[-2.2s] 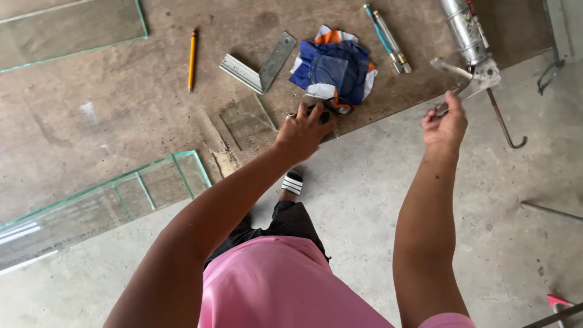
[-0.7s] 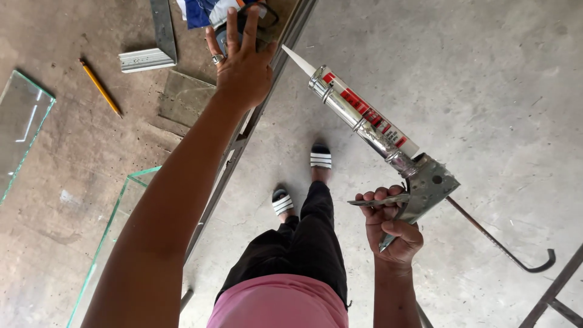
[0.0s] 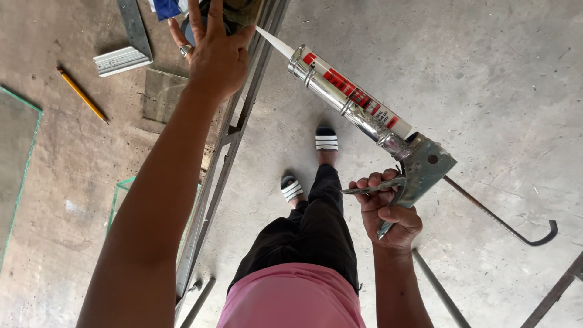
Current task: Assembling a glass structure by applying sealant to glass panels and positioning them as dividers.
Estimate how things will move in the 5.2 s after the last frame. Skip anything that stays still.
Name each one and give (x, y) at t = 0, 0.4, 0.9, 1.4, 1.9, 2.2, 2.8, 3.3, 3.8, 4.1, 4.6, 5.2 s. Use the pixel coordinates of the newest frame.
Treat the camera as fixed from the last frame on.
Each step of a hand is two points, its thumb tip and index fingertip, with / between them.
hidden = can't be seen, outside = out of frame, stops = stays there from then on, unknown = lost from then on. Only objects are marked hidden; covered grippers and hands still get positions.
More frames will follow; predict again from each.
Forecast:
metal caulking gun with sealant tube: (381, 130) (380, 132) (381, 131) (382, 133) (381, 133) (382, 129) (383, 130) (382, 129) (382, 131) (382, 136) (380, 145) (378, 155)
left hand: (240, 47)/(258, 27) (243, 47)/(256, 28) (241, 47)/(257, 27) (241, 51)/(256, 33) (239, 52)/(256, 35) (245, 43)/(257, 29) (242, 41)/(257, 31) (241, 44)/(256, 32) (242, 47)/(257, 35) (239, 55)/(257, 44) (237, 67)/(255, 52) (235, 78)/(252, 67)
right hand: (382, 213)/(387, 177) (382, 213)/(386, 177) (383, 212)/(386, 178) (386, 214)/(387, 178) (383, 215)/(387, 180) (384, 212)/(385, 177) (386, 210)/(387, 177) (386, 210)/(387, 176) (386, 213)/(389, 178) (386, 215)/(388, 182) (385, 225)/(386, 191) (386, 234)/(385, 201)

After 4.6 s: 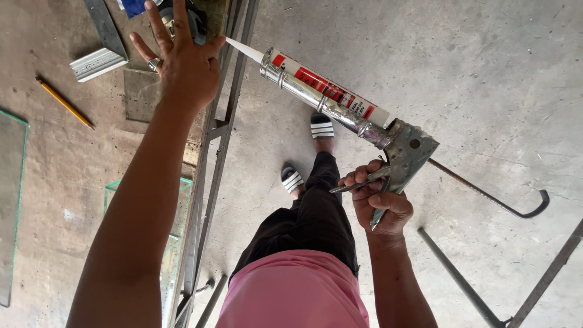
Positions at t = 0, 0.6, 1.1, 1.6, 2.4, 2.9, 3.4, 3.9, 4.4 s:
metal caulking gun with sealant tube: (363, 121) (361, 132) (361, 137) (355, 144) (422, 113) outside outside outside outside
round grey tape measure: (182, 23) (182, 23) (182, 23) (182, 23) (187, 16) (126, 8) (105, 9) (105, 9) (104, 3)
small square glass panel: hidden (199, 40) (199, 40) (199, 40) (199, 40) (199, 40) (204, 41) (194, 57) (196, 53)
left hand: (212, 58)/(229, 41) (212, 69)/(228, 56) (211, 81)/(226, 68) (208, 96)/(223, 81) (193, 58)/outside (151, 37)/outside (210, 50)/outside (208, 48)/(165, 25) (142, 25)/outside
right hand: (375, 202)/(372, 167) (376, 211)/(372, 177) (380, 215)/(375, 181) (378, 222)/(371, 188) (441, 204)/(436, 162) (506, 67)/(491, 17) (510, 25)/outside (504, 10)/outside (498, 20)/outside

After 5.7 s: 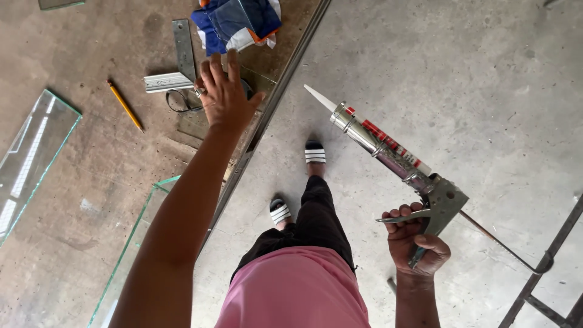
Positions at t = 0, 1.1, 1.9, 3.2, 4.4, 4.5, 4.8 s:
metal caulking gun with sealant tube: (404, 166) (367, 179) (369, 174) stops
left hand: (265, 94)/(229, 50) (265, 101)/(277, 90) (266, 99)/(277, 85) (266, 101)/(277, 89) stops
right hand: (420, 240)/(415, 207) (367, 247)/(370, 218) (368, 240)/(370, 212) stops

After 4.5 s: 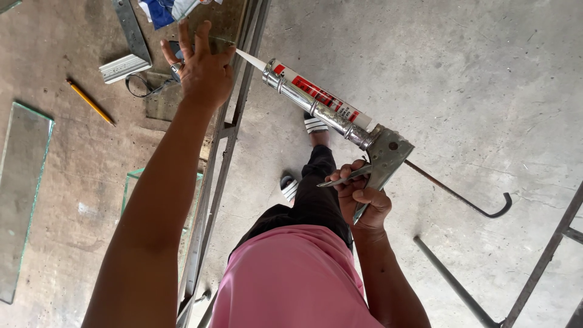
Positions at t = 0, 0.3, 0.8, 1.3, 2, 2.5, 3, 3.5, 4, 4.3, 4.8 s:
metal caulking gun with sealant tube: (344, 121) (345, 122) (343, 128) (340, 138) (336, 152) (348, 160) outside outside outside stops
round grey tape measure: (191, 56) (191, 56) (191, 56) (191, 56) (191, 56) (191, 56) (191, 56) (191, 56) (182, 57) (146, 50) (144, 52)
left hand: (228, 67)/(237, 51) (226, 68)/(236, 53) (224, 75)/(234, 62) (224, 85)/(232, 72) (221, 94)/(231, 86) (198, 105)/(219, 95) (116, 110)/(125, 99) (146, 108)/(133, 108) (208, 64)/(155, 35) (177, 57)/(112, 22) (234, 58)/(190, 31)
right hand: (359, 196)/(356, 167) (358, 196)/(356, 167) (358, 202)/(356, 172) (356, 210)/(352, 181) (350, 223)/(348, 195) (379, 235)/(369, 195) outside outside outside outside (273, 52)/(251, 42)

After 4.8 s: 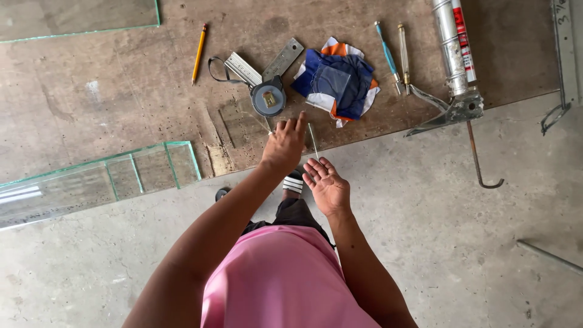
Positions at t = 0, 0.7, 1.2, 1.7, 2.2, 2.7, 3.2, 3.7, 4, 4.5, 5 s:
small square glass panel: (293, 143) (305, 167) (208, 237) outside outside outside outside outside outside outside (28, 297)
left hand: (303, 152)/(302, 115) (308, 173)/(309, 130) (200, 247)/(205, 242) outside outside outside outside outside outside outside (1, 310)/(3, 298)
right hand: (323, 183)/(321, 159) (344, 182)/(318, 158) (287, 282)/(272, 222) outside/(75, 324) outside outside (305, 158)/(307, 154) (190, 242)/(181, 226) outside outside (287, 180)/(290, 172)

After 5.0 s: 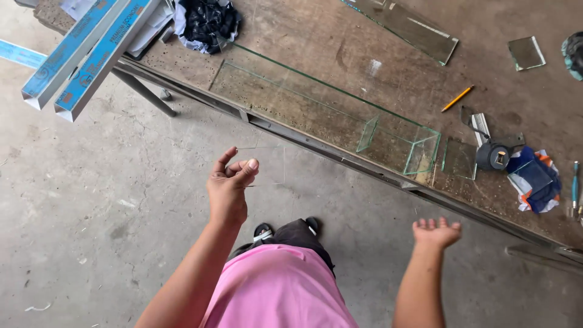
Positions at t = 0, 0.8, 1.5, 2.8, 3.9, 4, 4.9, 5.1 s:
small square glass panel: (261, 167) (300, 133) (278, 99) (295, 127) (315, 116) stops
left hand: (256, 162)/(237, 153) (289, 131)/(289, 129) (273, 76)/(309, 80) (289, 126)/(294, 111) (310, 127)/(313, 102) (310, 128)/(312, 103) (307, 126)/(314, 96) (307, 126)/(313, 98)
right hand: (461, 222)/(446, 218) (344, 195)/(350, 183) (258, 102)/(313, 84) (293, 137)/(310, 132) (315, 121)/(328, 114) stops

